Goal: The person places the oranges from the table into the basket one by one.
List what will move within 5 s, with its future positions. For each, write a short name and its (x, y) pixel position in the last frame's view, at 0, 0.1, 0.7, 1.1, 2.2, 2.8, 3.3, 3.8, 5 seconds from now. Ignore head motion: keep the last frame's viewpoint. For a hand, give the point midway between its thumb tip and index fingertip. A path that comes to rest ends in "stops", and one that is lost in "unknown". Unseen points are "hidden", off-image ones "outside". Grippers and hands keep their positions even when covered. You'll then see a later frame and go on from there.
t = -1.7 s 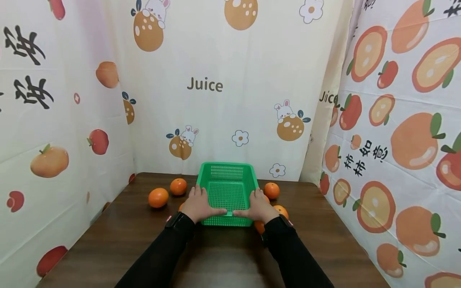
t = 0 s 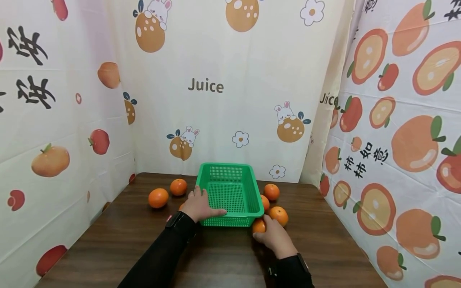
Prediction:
small orange: (260, 228) (261, 231) (261, 236) (261, 236) (266, 227) (270, 219) (269, 216) (268, 214) (259, 204)
right hand: (259, 228) (259, 231) (254, 239) (260, 239) (263, 227) (268, 218) (268, 215) (267, 211) (257, 199)

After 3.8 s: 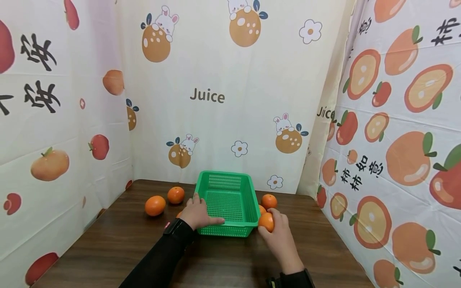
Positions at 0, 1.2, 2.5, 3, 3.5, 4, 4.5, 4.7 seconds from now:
small orange: (267, 222) (258, 212) (245, 209) (241, 211) (240, 211) (239, 213) stops
right hand: (265, 220) (256, 208) (240, 208) (236, 211) (234, 213) (235, 216) stops

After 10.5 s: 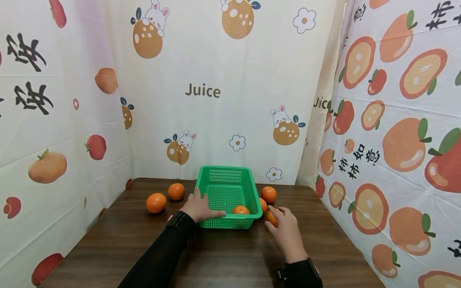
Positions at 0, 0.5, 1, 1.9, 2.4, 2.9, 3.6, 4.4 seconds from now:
orange: (274, 218) (274, 218) (275, 218) (271, 218) (268, 226) (266, 230) stops
right hand: (269, 215) (271, 223) (272, 224) (270, 216) (262, 227) (260, 233) stops

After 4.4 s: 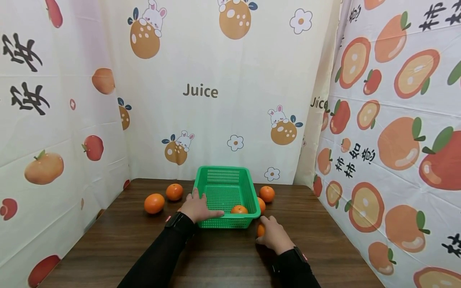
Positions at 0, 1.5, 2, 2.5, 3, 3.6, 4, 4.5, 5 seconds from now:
orange: (264, 230) (266, 223) (263, 219) (261, 217) (260, 214) (259, 213) (257, 212) (251, 208) (250, 203)
right hand: (258, 234) (261, 224) (257, 220) (256, 217) (254, 213) (252, 212) (251, 211) (245, 207) (245, 200)

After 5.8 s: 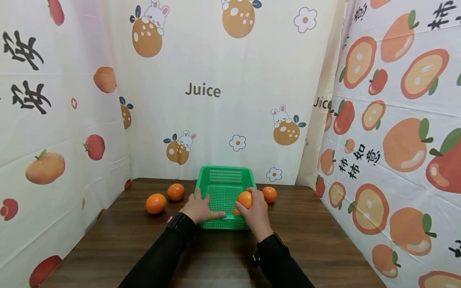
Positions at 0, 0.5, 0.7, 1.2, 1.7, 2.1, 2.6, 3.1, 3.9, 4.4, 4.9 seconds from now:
orange: (246, 200) (242, 198) (241, 198) (234, 195) (232, 197) (229, 201) (228, 204) (227, 205) (224, 207) stops
right hand: (240, 198) (239, 197) (238, 196) (231, 192) (227, 195) (224, 199) (223, 204) (222, 204) (219, 206) (217, 208) (218, 212)

